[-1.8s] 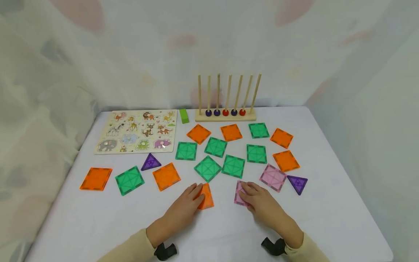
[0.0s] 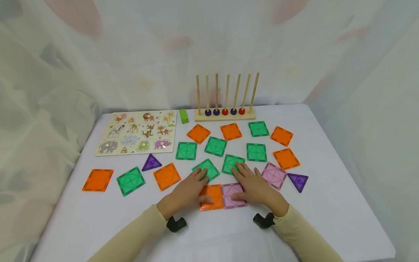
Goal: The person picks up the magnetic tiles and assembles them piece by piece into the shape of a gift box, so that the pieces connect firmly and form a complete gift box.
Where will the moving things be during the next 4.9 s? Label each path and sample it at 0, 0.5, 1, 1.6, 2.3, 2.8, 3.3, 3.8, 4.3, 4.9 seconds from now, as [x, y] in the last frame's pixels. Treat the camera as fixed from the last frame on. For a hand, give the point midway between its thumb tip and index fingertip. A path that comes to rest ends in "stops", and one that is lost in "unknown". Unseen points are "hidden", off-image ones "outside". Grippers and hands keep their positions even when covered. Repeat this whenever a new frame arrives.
green square magnetic tile: [233, 165] [229, 174] stops
orange square magnetic tile: [167, 176] [167, 176] [167, 176] [167, 176] [167, 176] [168, 175] [180, 178] [189, 176] stops
left hand: [206, 189] [205, 193] [205, 193] [205, 192] [191, 182] [168, 189] [177, 192] [186, 187] [180, 155] [176, 159]
right hand: [227, 184] [226, 191] [226, 192] [225, 191] [256, 175] [265, 184] stops

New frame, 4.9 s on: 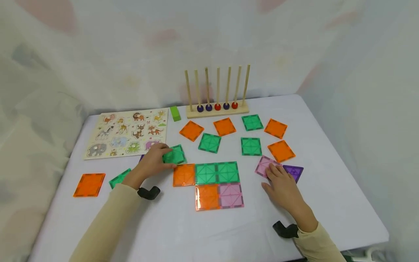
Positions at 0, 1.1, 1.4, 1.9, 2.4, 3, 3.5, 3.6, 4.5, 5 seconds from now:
green square magnetic tile: [174, 156] [186, 198] [187, 200] [187, 200] [186, 199] [184, 196] [181, 195] stops
pink square magnetic tile: [268, 168] [267, 166] [267, 166] [267, 166] [254, 167] [246, 163] [243, 162] stops
green square magnetic tile: [251, 146] [251, 146] [251, 146] [251, 146] [251, 146] [251, 146] [251, 142] [256, 143] [264, 184] [246, 184]
left hand: [170, 159] [180, 204] [181, 206] [180, 207] [180, 205] [178, 202] [177, 201] [175, 202] [172, 203] [172, 201]
right hand: [261, 178] [261, 177] [261, 177] [261, 177] [249, 177] [241, 172] [248, 153] [253, 154] [265, 196] [247, 199]

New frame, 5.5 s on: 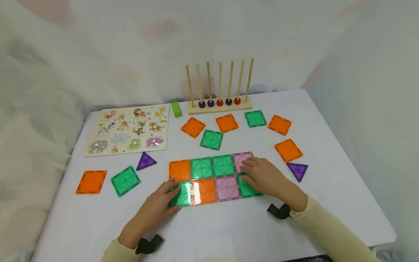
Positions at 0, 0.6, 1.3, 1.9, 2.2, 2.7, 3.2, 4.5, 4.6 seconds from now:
orange square magnetic tile: [193, 127] [194, 127] [201, 148] [201, 148] [201, 149] [200, 144] stops
green square magnetic tile: [211, 140] [212, 140] [221, 143] [220, 146] [220, 142] stops
orange square magnetic tile: [289, 151] [289, 151] [289, 151] [289, 151] [289, 151] [287, 150] [287, 150] [231, 213] [231, 213]
left hand: [175, 199] [188, 140] [202, 163] [202, 165] [202, 164] [201, 164] [200, 164] [159, 161] [139, 171]
right hand: [236, 175] [206, 154] [219, 156] [219, 160] [232, 156] [282, 150] [282, 152] [226, 221] [225, 219]

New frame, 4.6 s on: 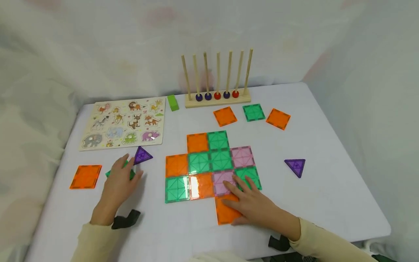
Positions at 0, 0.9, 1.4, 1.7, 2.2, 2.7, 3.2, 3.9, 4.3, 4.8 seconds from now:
orange square magnetic tile: [177, 165] [177, 165] [177, 165] [177, 165] [177, 165] [177, 165] [176, 160] [177, 156] [180, 155] [181, 154]
green square magnetic tile: [177, 189] [177, 189] [177, 189] [177, 189] [177, 189] [177, 189] [177, 183] [177, 180] [180, 178] [181, 177]
green square magnetic tile: [120, 174] [162, 226] [199, 211] [204, 206] stops
left hand: [134, 166] [160, 239] [195, 225] [200, 219] [202, 218] [202, 217] [166, 174] [166, 171] [174, 171] [180, 172]
right hand: [222, 214] [221, 210] [223, 209] [223, 205] [223, 204] [223, 204] [223, 204] [220, 174] [194, 133] [193, 131]

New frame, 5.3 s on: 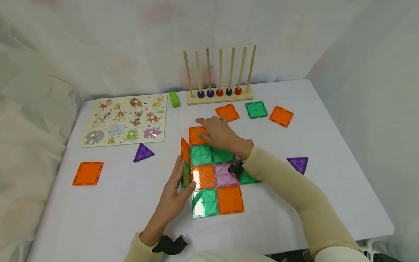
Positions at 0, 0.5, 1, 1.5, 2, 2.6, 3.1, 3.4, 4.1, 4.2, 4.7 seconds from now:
orange square magnetic tile: [203, 177] [203, 177] [203, 177] [203, 177] [203, 177] [203, 177] [205, 172] [203, 168] [202, 164] stops
pink square magnetic tile: [226, 174] [226, 174] [226, 174] [226, 174] [226, 174] [226, 174] [227, 170] [226, 166] [224, 162] stops
green square magnetic tile: [201, 154] [201, 154] [201, 154] [201, 154] [201, 154] [201, 154] [202, 151] [201, 147] stops
green square magnetic tile: [223, 154] [223, 154] [223, 154] [223, 154] [223, 154] [223, 154] [224, 148] [223, 144] stops
orange square magnetic tile: [185, 151] [185, 151] [188, 152] [189, 151] [190, 151] [189, 151] [188, 145] [187, 141] stops
green square magnetic tile: [186, 175] [186, 176] [188, 176] [189, 177] [189, 176] [189, 176] [190, 170] [188, 165] [188, 161] stops
pink square magnetic tile: [247, 145] [247, 145] [247, 145] [247, 145] [247, 145] [247, 145] [248, 146] [246, 142] [242, 136] [241, 135] [234, 136]
green square magnetic tile: [249, 175] [249, 175] [249, 175] [249, 175] [249, 175] [249, 175] [251, 168] [250, 163] [247, 158] [246, 158] [238, 155]
green square magnetic tile: hidden hidden hidden [220, 137] [223, 138] [223, 138] [221, 133] [220, 129] stops
orange square magnetic tile: [230, 199] [230, 199] [230, 199] [230, 199] [230, 199] [230, 199] [231, 195] [230, 190] [228, 186] stops
green square magnetic tile: [205, 203] [205, 203] [205, 203] [205, 203] [205, 203] [205, 203] [206, 198] [205, 193] [204, 189] stops
right hand: [191, 127] [196, 129] [197, 127] [197, 134] [222, 136] [244, 165] [242, 157] [241, 152] [241, 146] [240, 146] [230, 148]

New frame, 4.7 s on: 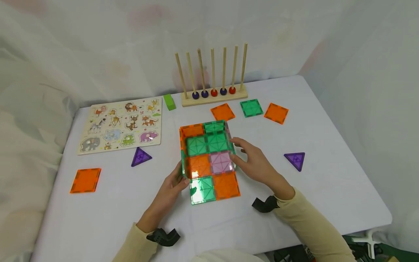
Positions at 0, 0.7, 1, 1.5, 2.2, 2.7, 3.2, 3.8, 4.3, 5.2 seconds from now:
orange square magnetic tile: [226, 186] [226, 186] [226, 186] [226, 185] [224, 179] [224, 170] stops
green square magnetic tile: [202, 190] [202, 190] [202, 190] [202, 189] [200, 183] [198, 175] stops
orange square magnetic tile: [276, 113] [276, 113] [276, 113] [276, 113] [276, 113] [276, 113] [276, 113] [276, 113] [272, 111] [193, 126]
left hand: [181, 168] [182, 190] [185, 189] [185, 189] [182, 182] [181, 171] stops
right hand: [226, 148] [238, 183] [235, 178] [235, 177] [235, 166] [234, 163] [230, 165] [251, 139] [268, 113] [187, 127]

